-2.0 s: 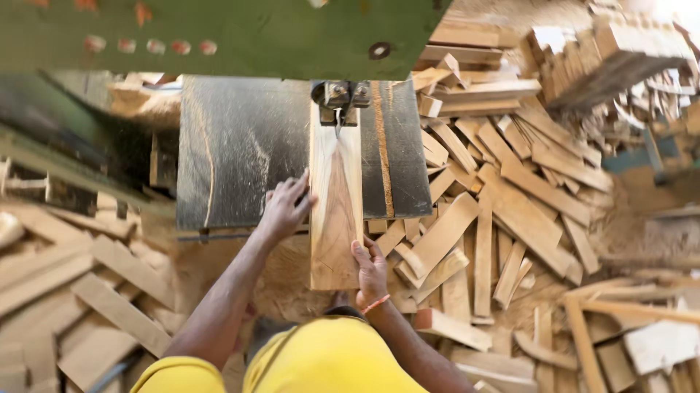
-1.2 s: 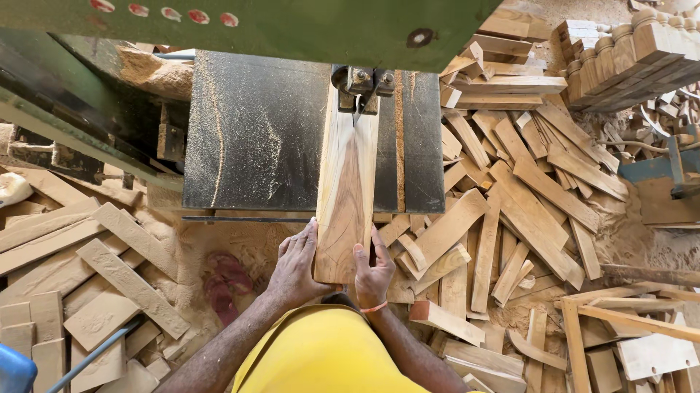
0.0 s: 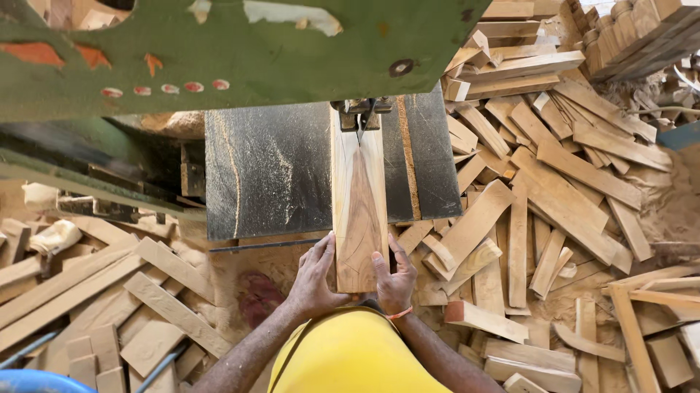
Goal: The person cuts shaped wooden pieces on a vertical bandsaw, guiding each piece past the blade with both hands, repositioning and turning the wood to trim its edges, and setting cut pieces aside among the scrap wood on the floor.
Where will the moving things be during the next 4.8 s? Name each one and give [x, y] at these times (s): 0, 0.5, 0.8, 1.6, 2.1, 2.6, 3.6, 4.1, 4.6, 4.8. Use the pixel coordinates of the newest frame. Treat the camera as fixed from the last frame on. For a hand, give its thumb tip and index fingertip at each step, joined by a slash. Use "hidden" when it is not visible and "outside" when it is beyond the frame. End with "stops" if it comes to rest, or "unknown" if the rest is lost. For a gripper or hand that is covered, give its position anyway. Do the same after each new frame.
long wooden leg workpiece: [359, 191] [359, 194] [359, 190] [361, 182] [362, 179] [362, 176] [361, 173] stops
left hand: [358, 299]/[329, 231] [359, 296]/[331, 232] [356, 292]/[331, 227] [362, 284]/[333, 219] [365, 281]/[335, 216] [370, 275]/[336, 212] [371, 262]/[337, 204] [373, 256]/[337, 200] [375, 252]/[337, 197] [375, 250]/[337, 196]
right hand: [376, 254]/[388, 235] [378, 249]/[388, 231] [379, 245]/[388, 227] [381, 234]/[390, 217] [383, 230]/[390, 213] [384, 225]/[391, 209] [385, 209]/[391, 196] [385, 204]/[391, 192] [387, 199]/[392, 188] [387, 197]/[391, 187]

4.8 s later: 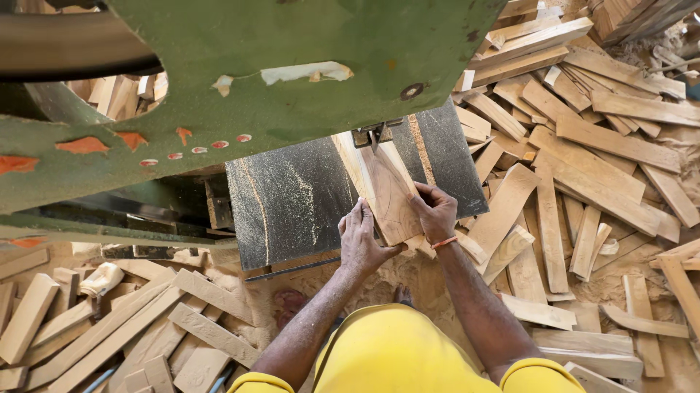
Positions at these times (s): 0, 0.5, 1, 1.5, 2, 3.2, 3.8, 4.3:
left hand: [406, 250]/[361, 201] [406, 245]/[360, 199] [410, 254]/[366, 208] [410, 240]/[366, 196] [406, 237]/[364, 195] [405, 223]/[363, 182] [406, 216]/[361, 176] [404, 210]/[358, 171]
right hand: [410, 194]/[413, 184] [410, 188]/[412, 182] [417, 200]/[420, 193] [416, 185]/[417, 180] [412, 181]/[413, 177] [409, 167]/[411, 163] [408, 160]/[410, 155] [405, 154]/[407, 151]

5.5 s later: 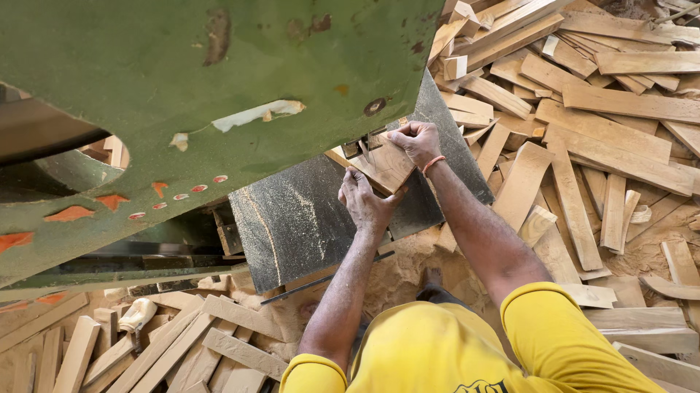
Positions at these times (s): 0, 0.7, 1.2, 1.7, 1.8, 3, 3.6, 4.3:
long wooden leg workpiece: [375, 162] [371, 155] [377, 160] [370, 154] [372, 153] [429, 128] [458, 142] [445, 141]
long curved wooden offcut: hidden hidden hidden hidden hidden [291, 199] [257, 181] [270, 215]
left hand: [405, 189]/[350, 167] [399, 191]/[347, 162] [338, 128]/[326, 130] [339, 113]/[325, 104] [334, 114]/[318, 103] [323, 222]/[287, 202] [293, 185]/[271, 161] [299, 237]/[266, 221]
right hand: [388, 133]/[393, 135] [392, 120]/[394, 125] [393, 122]/[394, 127] [386, 115]/[389, 118] [381, 113]/[386, 116] [438, 164]/[467, 138] [464, 208]/[509, 192] [499, 221]/[492, 217]

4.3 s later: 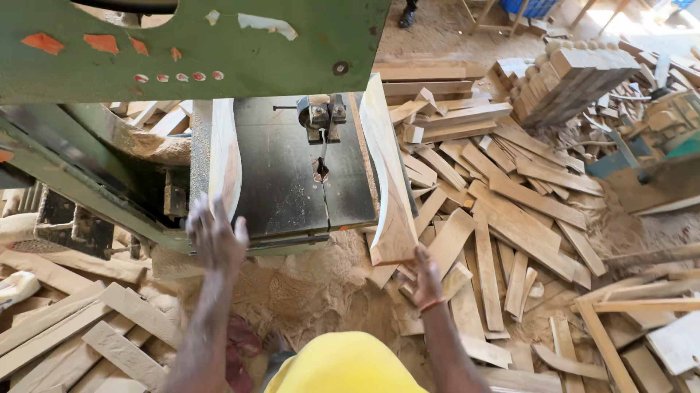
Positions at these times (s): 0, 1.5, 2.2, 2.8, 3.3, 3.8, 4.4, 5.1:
long wooden leg workpiece: [388, 175] [411, 191] [417, 165] [413, 156] [412, 152] [413, 151] [413, 148] [410, 142]
left hand: [243, 219]/[217, 194] [290, 178]/[282, 159] [310, 180]/[305, 178] [310, 172]/[304, 170] [310, 172]/[305, 170] [308, 173]/[303, 171] [305, 170]/[300, 168] [303, 160]/[298, 158]
right hand: [417, 247]/[415, 248] [479, 187]/[498, 174] [364, 201]/[372, 166] [363, 193]/[368, 157] [362, 192]/[369, 156] [361, 191]/[367, 156] [359, 187]/[365, 153] [355, 180]/[359, 144]

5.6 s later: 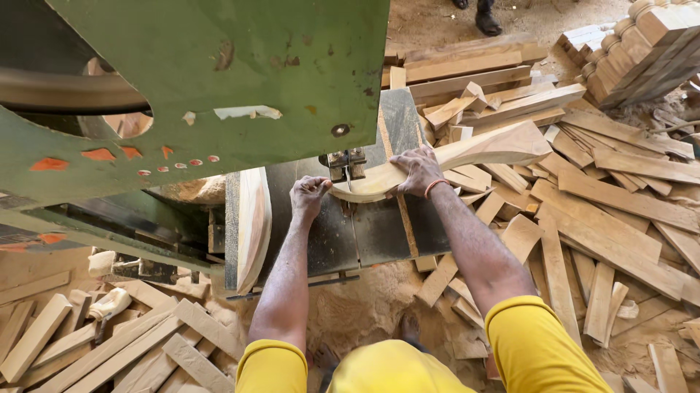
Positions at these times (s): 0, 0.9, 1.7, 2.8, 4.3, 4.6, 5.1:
long wooden leg workpiece: [448, 156] [467, 192] [457, 219] [432, 298] [420, 298] [423, 299] [423, 292]
small wooden tip offcut: [340, 191] [389, 280] hidden hidden hidden hidden hidden
left hand: [334, 178]/[329, 174] [377, 268]/[368, 269] [451, 213]/[438, 202] [438, 274]/[420, 274] [429, 271]/[413, 274] [427, 270]/[412, 274] [426, 264]/[413, 267]
right hand: [388, 199]/[389, 157] [393, 214]/[402, 176] [557, 206]/[594, 191] outside/[505, 388] outside/[501, 392] outside outside/[502, 392]

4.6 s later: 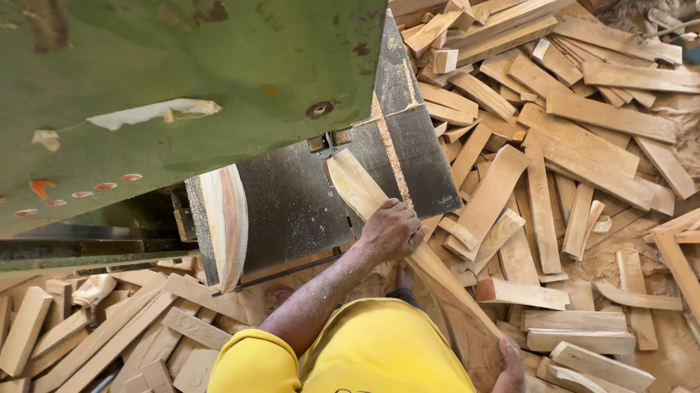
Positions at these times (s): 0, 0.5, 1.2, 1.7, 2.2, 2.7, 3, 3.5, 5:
long wooden leg workpiece: [420, 253] [419, 244] [415, 242] [414, 240] [412, 237] [409, 235] [407, 232] [407, 234] [400, 234]
left hand: [425, 228]/[409, 232] [424, 222]/[410, 226] [424, 216]/[406, 222] [422, 214]/[406, 218] [419, 209]/[403, 214] [416, 206]/[400, 212] [414, 203]/[400, 208] [438, 248]/[412, 240] [425, 234]/[404, 228]
right hand: [503, 338]/[493, 327] [505, 331]/[496, 323] [502, 326]/[489, 316] [498, 321]/[490, 312] [494, 319]/[486, 310] [487, 317]/[478, 307] [482, 318]/[471, 306] [474, 322]/[466, 312] [457, 314]/[451, 307]

